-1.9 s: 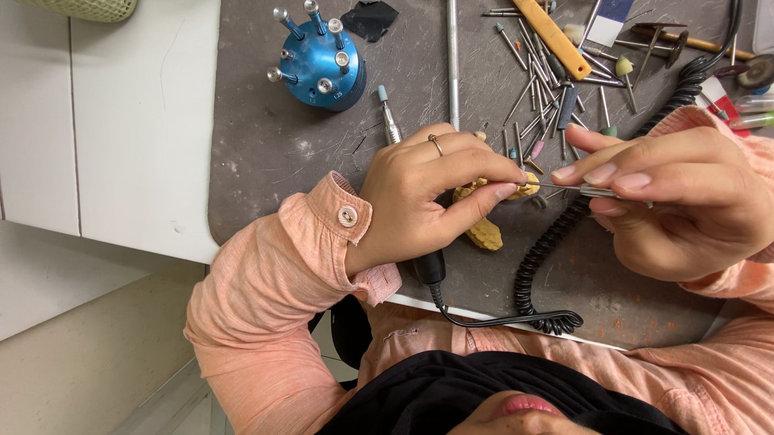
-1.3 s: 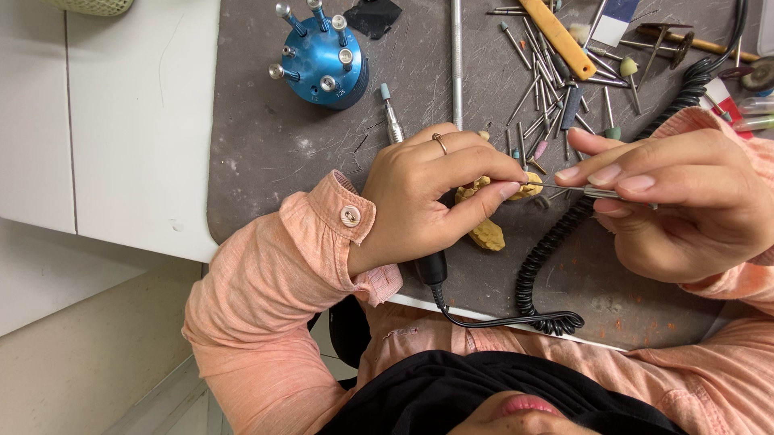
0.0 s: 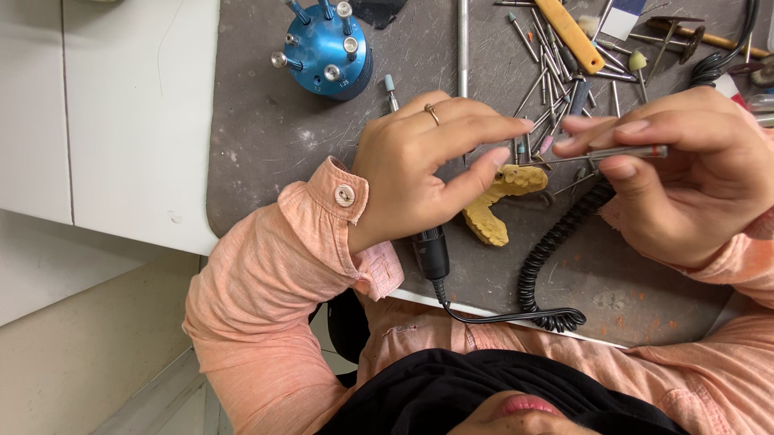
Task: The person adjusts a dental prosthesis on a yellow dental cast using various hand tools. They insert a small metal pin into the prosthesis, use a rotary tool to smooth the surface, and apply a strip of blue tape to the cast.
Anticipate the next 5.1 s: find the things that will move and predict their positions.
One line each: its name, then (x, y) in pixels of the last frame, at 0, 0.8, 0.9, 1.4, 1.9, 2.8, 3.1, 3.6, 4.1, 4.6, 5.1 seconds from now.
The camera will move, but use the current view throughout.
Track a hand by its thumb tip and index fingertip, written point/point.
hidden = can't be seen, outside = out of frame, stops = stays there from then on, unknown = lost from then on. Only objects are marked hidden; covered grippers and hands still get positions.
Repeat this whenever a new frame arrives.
small silver screwdriver: (608, 153) (540, 165) (537, 169) (523, 172) (513, 172) (516, 169) (526, 169) stops
small metal abutment pin: (539, 163) (499, 172) (499, 172) (498, 172) (497, 170) (497, 169) hidden hidden hidden (500, 171) hidden
left hand: (500, 155)/(520, 129) (499, 138)/(512, 120) (497, 136)/(510, 119) (462, 140)/(491, 127) (459, 140)/(492, 119) (468, 147)/(496, 90) (472, 165)/(508, 98) (471, 175)/(509, 105) (474, 181)/(508, 121) stops
right hand: (609, 155)/(626, 124) (544, 165)/(544, 132) (539, 168)/(541, 137) (527, 172)/(529, 149) (520, 175)/(519, 156) (506, 173)/(503, 138) (511, 180)/(512, 143) (529, 170)/(514, 150) (537, 169)/(518, 150) (528, 179)/(521, 151) (538, 176)/(547, 115)

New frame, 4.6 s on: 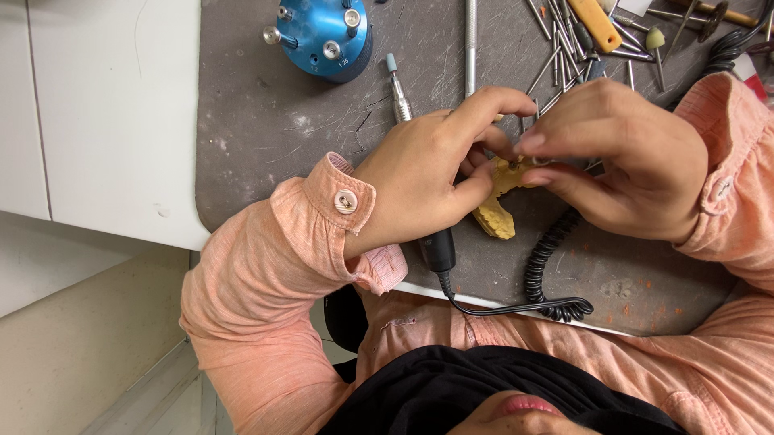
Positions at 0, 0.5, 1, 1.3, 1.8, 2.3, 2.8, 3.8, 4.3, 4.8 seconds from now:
yellow dental cast: (498, 187) (501, 186) (501, 188) (503, 188) (509, 190) (511, 188) (510, 189) (508, 202) (504, 201) (506, 196)
small silver screwdriver: (537, 160) (542, 158) (539, 161) (541, 160) (547, 164) (538, 159) (536, 165) (543, 181) (543, 182) (543, 170)
left hand: (490, 166)/(533, 103) (487, 171)/(531, 106) (491, 174)/(535, 109) (495, 174)/(531, 110) (498, 172)/(537, 104) (492, 174)/(536, 105) (492, 179)/(533, 109) (496, 200)/(499, 182) (499, 197)/(500, 180) (499, 193)/(493, 179)
right hand: (542, 172)/(538, 142) (553, 168)/(570, 103) (544, 176)/(558, 120) (539, 177)/(554, 105) (537, 175)/(565, 80) (548, 160)/(563, 89) (535, 176)/(518, 155) (538, 195)/(518, 156) (542, 182)/(532, 174) (527, 175)/(534, 163)

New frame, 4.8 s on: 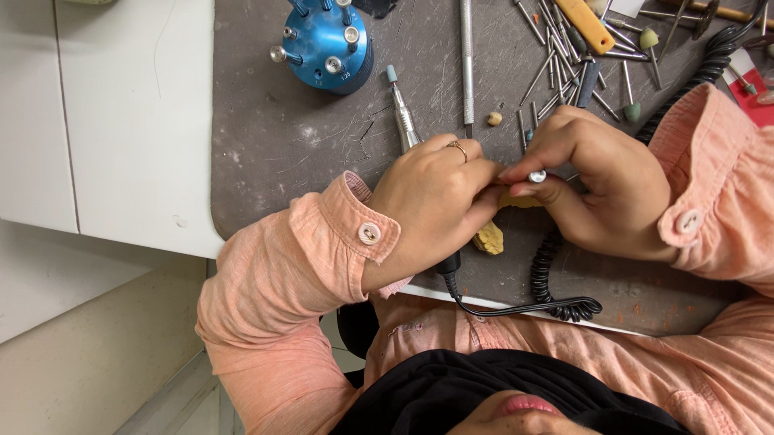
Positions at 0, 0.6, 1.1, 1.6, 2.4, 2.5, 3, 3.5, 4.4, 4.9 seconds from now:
yellow dental cast: (502, 203) (508, 206) (508, 206) (508, 205) (504, 221) (505, 221) (507, 208) (509, 204) (508, 193) (501, 193)
small silver screwdriver: (536, 176) (550, 180) (545, 172) (550, 161) (549, 200) (549, 203) (549, 175) (544, 173) (587, 146) (569, 197)
left hand: (495, 200)/(489, 186) (501, 204)/(502, 183) (511, 199)/(490, 192) (509, 196)/(493, 187) (509, 221)/(508, 200) (512, 219)/(507, 201) (509, 196)/(500, 185) (509, 191)/(500, 181) (511, 190)/(505, 170) (533, 226)/(567, 183)
right hand: (521, 182)/(526, 170) (545, 199)/(513, 186) (516, 188)/(525, 175) (524, 185)/(526, 170) (541, 222)/(514, 204) (539, 223)/(516, 208) (529, 183)/(525, 178) (525, 186)/(524, 174) (559, 154)/(549, 139) (565, 172)/(560, 149)

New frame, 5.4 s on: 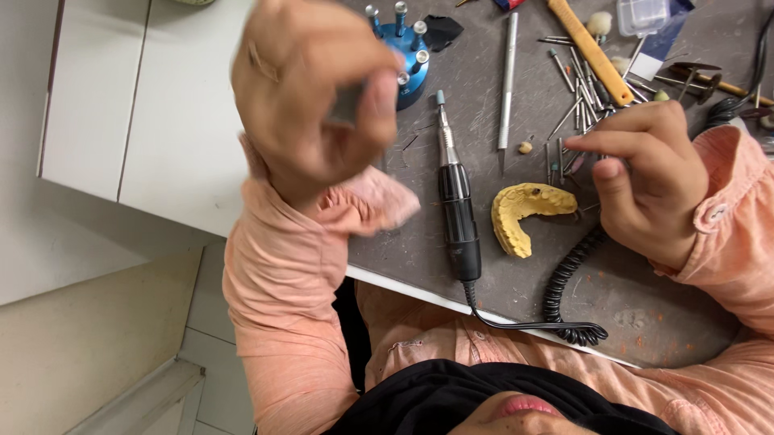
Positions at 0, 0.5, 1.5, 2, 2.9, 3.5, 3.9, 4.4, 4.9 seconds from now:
blue round screwdriver holder: (402, 66) (402, 66) (402, 66) (402, 66) (399, 78) (331, 34) (335, 37) (339, 43) (326, 46)
small beige tooth crown: (525, 147) (525, 147) (525, 147) (525, 147) (525, 147) (551, 141) (535, 190) stops
left hand: (399, 78)/(390, 74) (377, 56)/(370, 51) (362, 55)/(358, 52) (360, 59)/(351, 61) (417, 134)/(431, 31) (351, 61)/outside (352, 60)/outside (357, 66)/(325, 11) (395, 69)/(375, 17)
right hand: (594, 155)/(580, 142) (600, 138)/(582, 143) (602, 146)/(580, 143) (596, 147)/(578, 146) (536, 160)/(543, 134) (556, 153)/(553, 140) (543, 200)/(537, 181) (539, 209)/(540, 171) (544, 216)/(556, 180)

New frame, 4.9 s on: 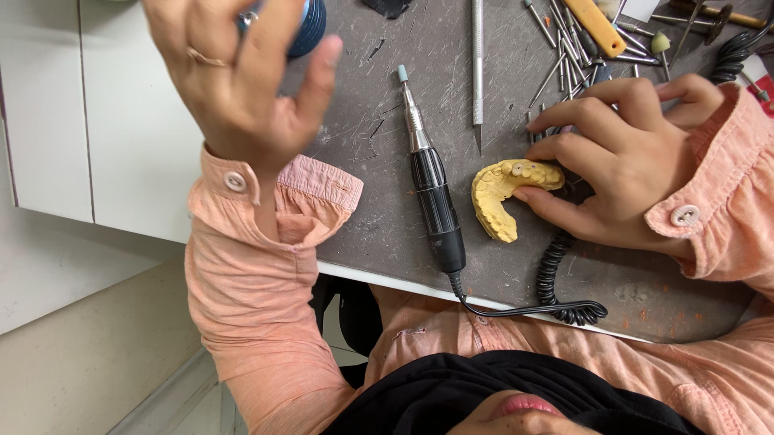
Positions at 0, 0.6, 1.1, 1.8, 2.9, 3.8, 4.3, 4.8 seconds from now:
yellow dental cast: (498, 185) (558, 185) (553, 230) (546, 225) (543, 209) (549, 202) (525, 162) (529, 170)
small beige tooth crown: (518, 170) (553, 201) (546, 254) hidden (538, 237) (535, 229) (527, 182) (533, 188)
left hand: (336, 49)/outside (571, 231)/(591, 103) (552, 238)/(583, 184) (552, 211)/(586, 191) (554, 240)/(552, 168) (551, 231)/(544, 163) (535, 183)/(520, 126) (539, 186)/(522, 136)
right hand: (531, 195)/(542, 154) (576, 197)/(611, 186) (629, 217)/(621, 215) (574, 182)/(601, 169) (650, 279)/(611, 221) (568, 223)/(570, 223) (562, 194)/(559, 185) (581, 199)/(575, 174)

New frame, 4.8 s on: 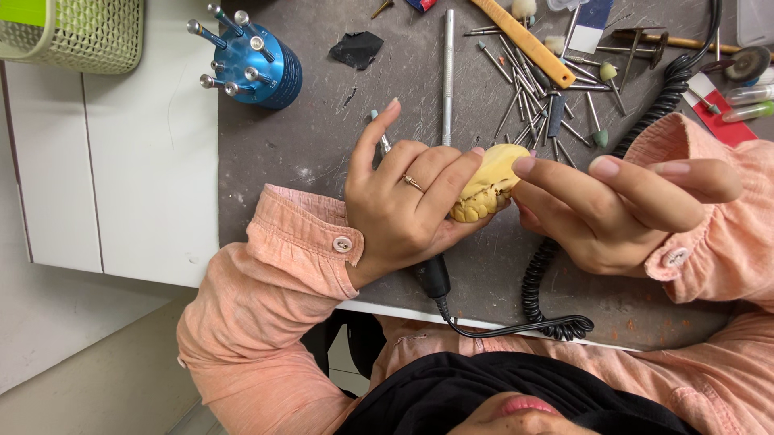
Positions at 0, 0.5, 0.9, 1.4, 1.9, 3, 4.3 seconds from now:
yellow dental cast: (489, 182) (476, 163) (498, 192) (500, 199) (497, 200) (505, 212) (496, 207)
small beige tooth crown: (501, 199) (483, 185) (494, 221) hidden hidden (503, 237) (502, 175)
left hand: (499, 197)/(475, 152) (494, 194)/(452, 136) (502, 228)/(483, 160) (498, 210)/(510, 186) (504, 216)/(520, 201) (505, 245)/(507, 177) (478, 210)/(491, 160)
right hand: (541, 207)/(529, 183) (555, 170)/(563, 149) (552, 181)/(569, 156) (523, 196)/(536, 163) (547, 209)/(558, 195) (520, 223)/(531, 166) (540, 182)/(549, 163)

